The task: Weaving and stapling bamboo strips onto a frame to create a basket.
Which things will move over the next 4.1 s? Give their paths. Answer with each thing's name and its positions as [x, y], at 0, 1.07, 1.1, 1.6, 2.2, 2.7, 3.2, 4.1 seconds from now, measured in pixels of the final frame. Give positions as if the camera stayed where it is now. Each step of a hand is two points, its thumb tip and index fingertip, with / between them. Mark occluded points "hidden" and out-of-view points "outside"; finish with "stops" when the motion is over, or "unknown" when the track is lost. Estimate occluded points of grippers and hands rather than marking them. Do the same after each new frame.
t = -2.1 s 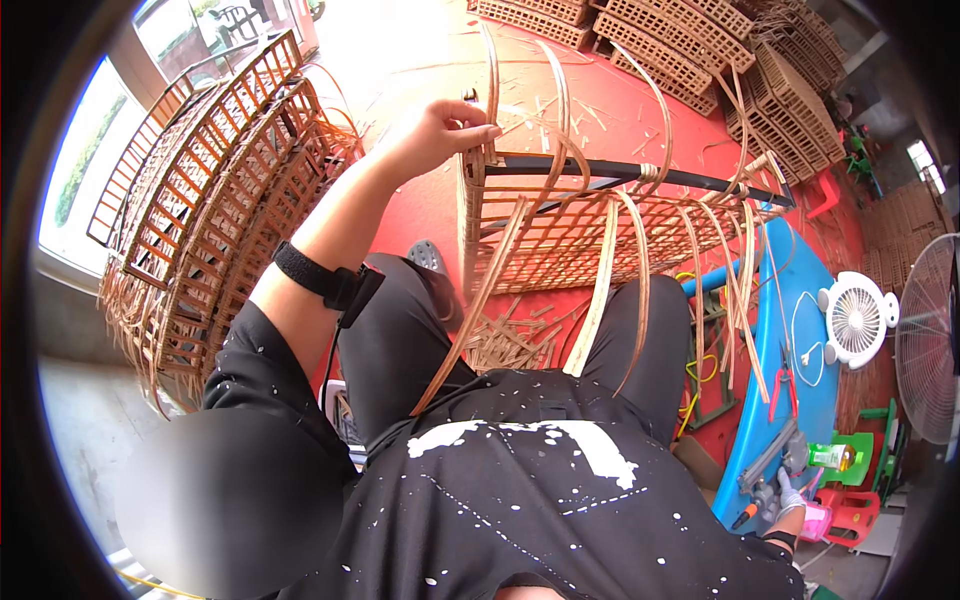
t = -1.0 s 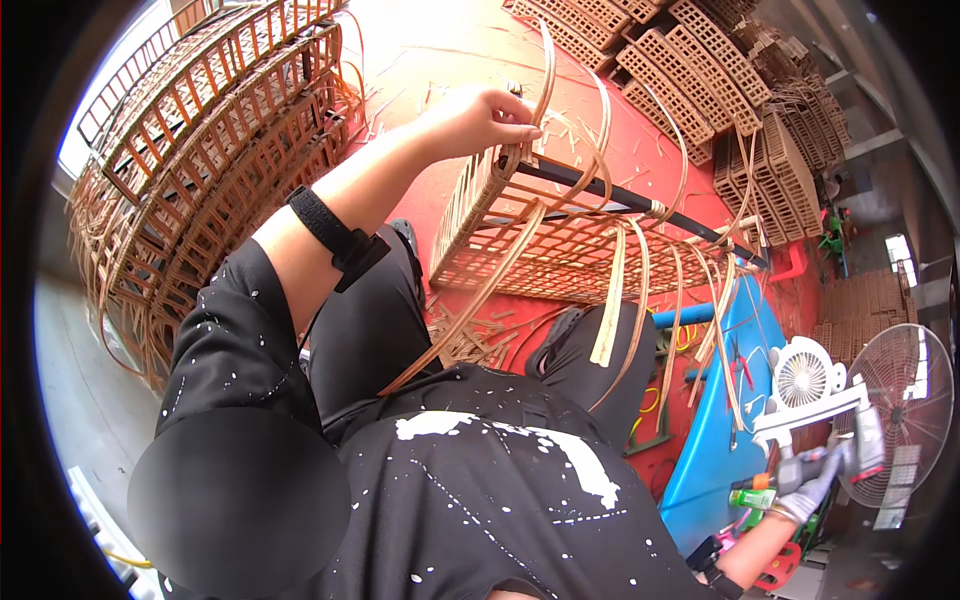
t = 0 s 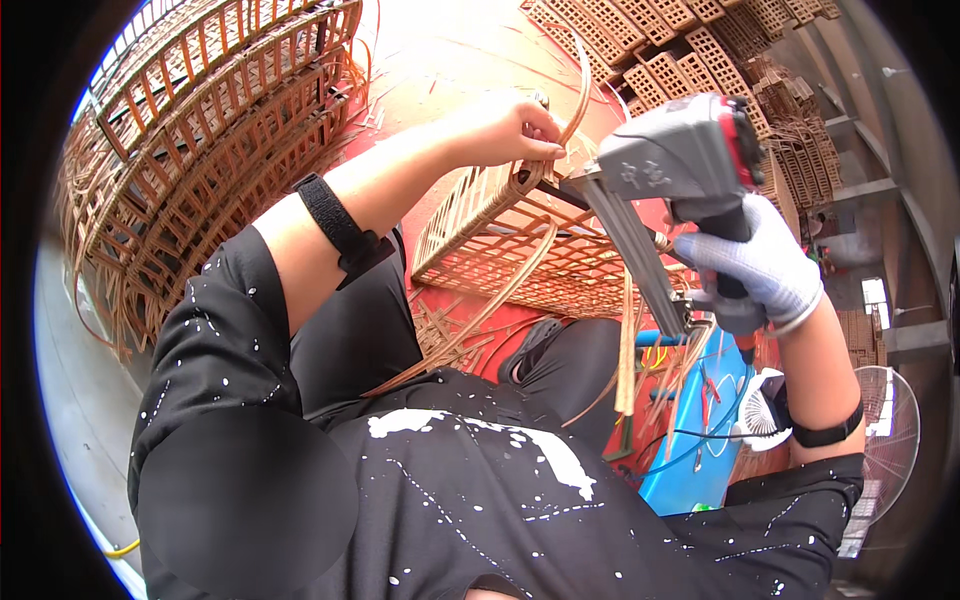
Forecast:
woven basket frame with black rim: [562, 252] [565, 248] [565, 247] [566, 248] [582, 262] [609, 272] stops
gray pneumatic staple gun: [682, 195] [661, 164] [660, 164] [659, 160] [759, 266] [694, 482] [644, 523] hidden
curved tan bamboo binding strip: [583, 87] [584, 74] [585, 73] [581, 74] [576, 98] [606, 154] stops
left hand: [562, 157]/[548, 147] [554, 156]/[557, 145] [555, 156]/[558, 145] [551, 158]/[556, 144] [559, 156]/[552, 135] [507, 162]/[529, 138] [505, 164]/[522, 141] [503, 232]/[530, 198]
right hand: [682, 244]/[682, 233] [659, 217]/[662, 204] [660, 216]/[663, 203] [658, 213]/[661, 202] [751, 306]/[752, 297] [712, 482]/[702, 479] [684, 518]/[686, 527] [691, 451]/[695, 457]

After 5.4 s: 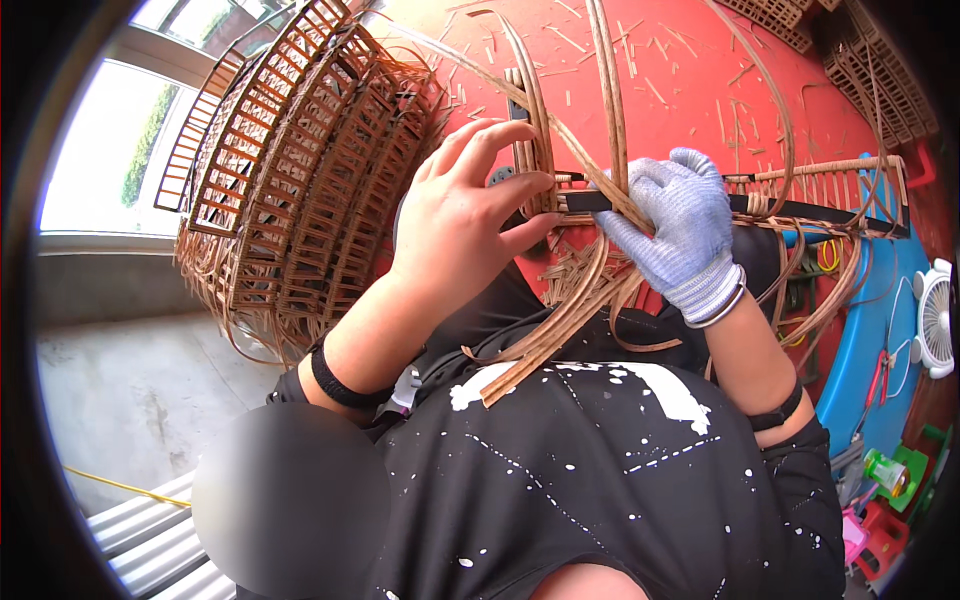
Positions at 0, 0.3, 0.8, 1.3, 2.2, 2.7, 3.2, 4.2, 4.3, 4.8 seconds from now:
woven basket frame with black rim: [735, 207] [744, 211] [700, 179] [705, 209] [705, 209] [702, 209] [688, 202] [669, 205] [666, 207] [663, 214]
bunch of tan bamboo strips: [618, 187] [642, 200] [721, 233] [725, 263] [725, 263] [725, 263] [725, 263] hidden hidden hidden
long thin bamboo strip: [562, 307] [562, 307] [562, 307] [562, 307] [521, 306] [526, 301] [539, 269] [657, 353] [655, 352] [664, 349]
left hand: [537, 217]/[543, 178] [540, 220]/[545, 187] [546, 161]/[548, 130] [547, 206]/[549, 175] [552, 216]/[553, 185] [579, 219]/[571, 177] [568, 209]/[579, 144] [583, 292]/[591, 270] [581, 291]/[588, 270] [578, 299]/[587, 280]
right hand: [608, 219]/[625, 192] [617, 226]/[620, 204] [708, 343]/[687, 322] [596, 251]/[572, 230] [557, 233]/[556, 224] [578, 248]/[569, 228] [593, 276]/[605, 337] [657, 218]/[663, 177] [650, 221]/[652, 187] [605, 232]/[592, 198]

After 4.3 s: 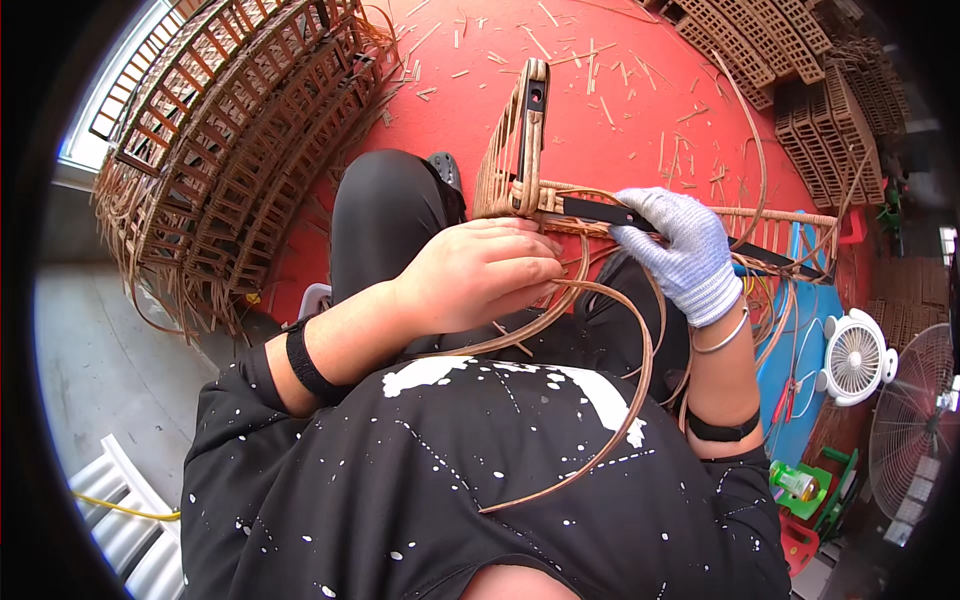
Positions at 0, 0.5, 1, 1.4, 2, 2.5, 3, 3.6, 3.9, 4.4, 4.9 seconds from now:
woven basket frame with black rim: [638, 222] [634, 228] [657, 215] [662, 223] [659, 229] [667, 235] [658, 229] [643, 224] [636, 222] [570, 182] [566, 185]
gray pneumatic staple gun: [772, 473] [772, 473] [772, 473] [772, 473] [772, 473] [772, 473] [740, 471] [748, 504] [790, 457] [270, 285] [373, 246]
long thin bamboo strip: [646, 352] [651, 349] [618, 217] [652, 211] [660, 298] [688, 306] [677, 297] [612, 284] [605, 292] [577, 281] [575, 280]
left hand: [542, 289]/[556, 269] [537, 297]/[552, 279] [546, 254]/[534, 265] [558, 270]/[538, 270] [535, 280]/[528, 274] [532, 251]/[520, 254] [532, 258]/[522, 257] [556, 278]/[540, 267] [557, 279]/[544, 268] [568, 278]/[546, 267] [564, 291]/[554, 276]
right hand: [615, 232]/[622, 201] [571, 235]/[566, 200] [560, 214]/[560, 179] [559, 216]/[562, 184] [612, 225]/[633, 174] [803, 438]/[797, 445] [742, 496]/[727, 493] [768, 507]/[762, 494] [840, 443]/[836, 404] [727, 335]/[738, 295] [711, 308]/[716, 230]

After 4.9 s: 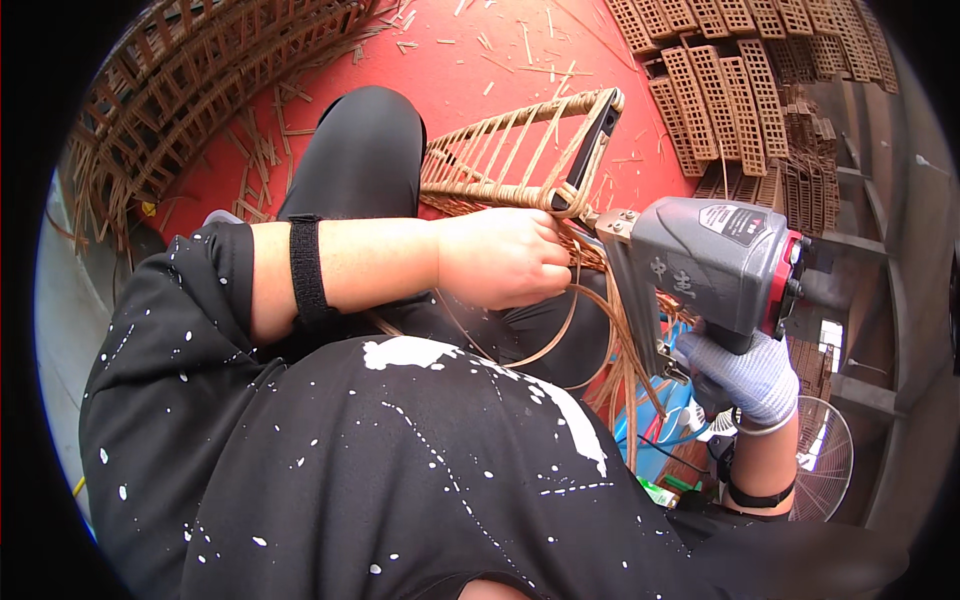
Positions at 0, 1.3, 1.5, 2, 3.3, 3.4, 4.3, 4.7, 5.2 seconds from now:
woven basket frame with black rim: [578, 207] [612, 246] [619, 259] [623, 273] [621, 261] [622, 263] [615, 255] [611, 244] [613, 240]
gray pneumatic staple gun: [698, 277] [773, 353] [722, 422] [606, 484] [598, 479] [598, 479] hidden hidden hidden
metal scissors: [664, 451] [664, 451] [664, 451] [664, 451] hidden hidden [637, 295] [614, 262] [615, 257]
long thin bamboo strip: [603, 303] [613, 308] [611, 313] [578, 321] [586, 305] [587, 308] [598, 310] stops
left hand: [541, 299]/[537, 284] [536, 290]/[530, 276] [537, 291]/[531, 279] [517, 255]/[514, 256] [516, 282]/[520, 275] [518, 285]/[519, 279] [537, 295]/[528, 282] stops
right hand: [679, 348]/[692, 291] [731, 379]/[731, 355] [718, 429]/[715, 410] [621, 488]/[610, 478] [652, 461]/[651, 469] [658, 462]/[655, 472] [672, 351]/[672, 306] [658, 307]/[650, 272] [667, 304]/[659, 271]

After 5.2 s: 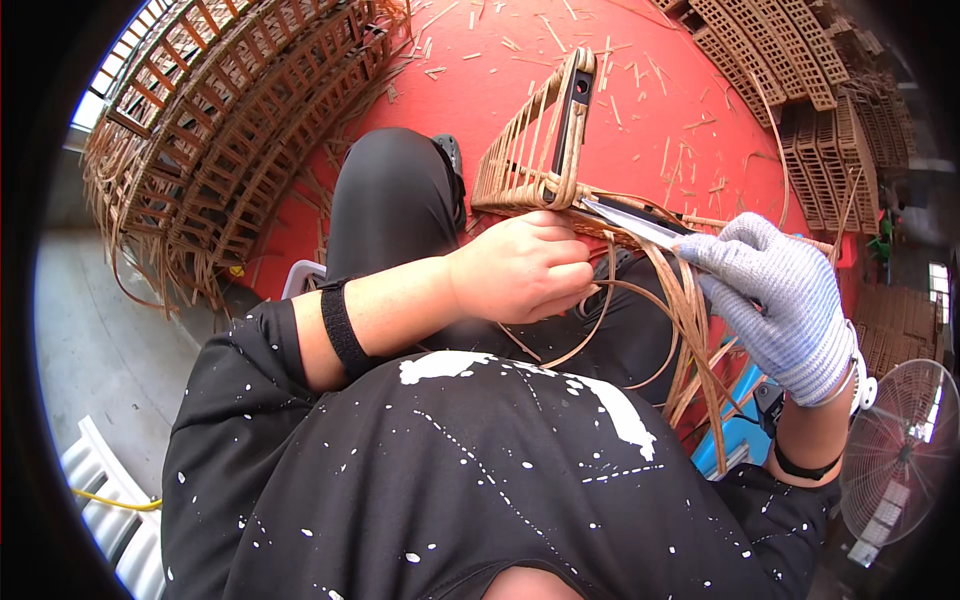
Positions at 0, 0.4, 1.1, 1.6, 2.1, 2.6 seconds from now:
woven basket frame with black rim: [648, 217] [647, 218] [630, 221] [653, 227] [653, 230] [680, 249]
metal scissors: [663, 235] [663, 231] [641, 219] [611, 227] [794, 239] [780, 383]
long thin bamboo strip: [653, 297] [652, 298] [650, 288] [624, 291] [645, 299] [628, 299]
left hand: [584, 294]/[566, 282] [584, 296]/[564, 284] [574, 282]/[563, 276] [582, 284]/[570, 272] [579, 290]/[562, 278] [559, 271]/[556, 271]
right hand: [716, 284]/[694, 245] [710, 271]/[687, 239] [679, 254]/[660, 225] [629, 270]/[622, 238] [811, 255]/[784, 213] [787, 378]/[791, 380]

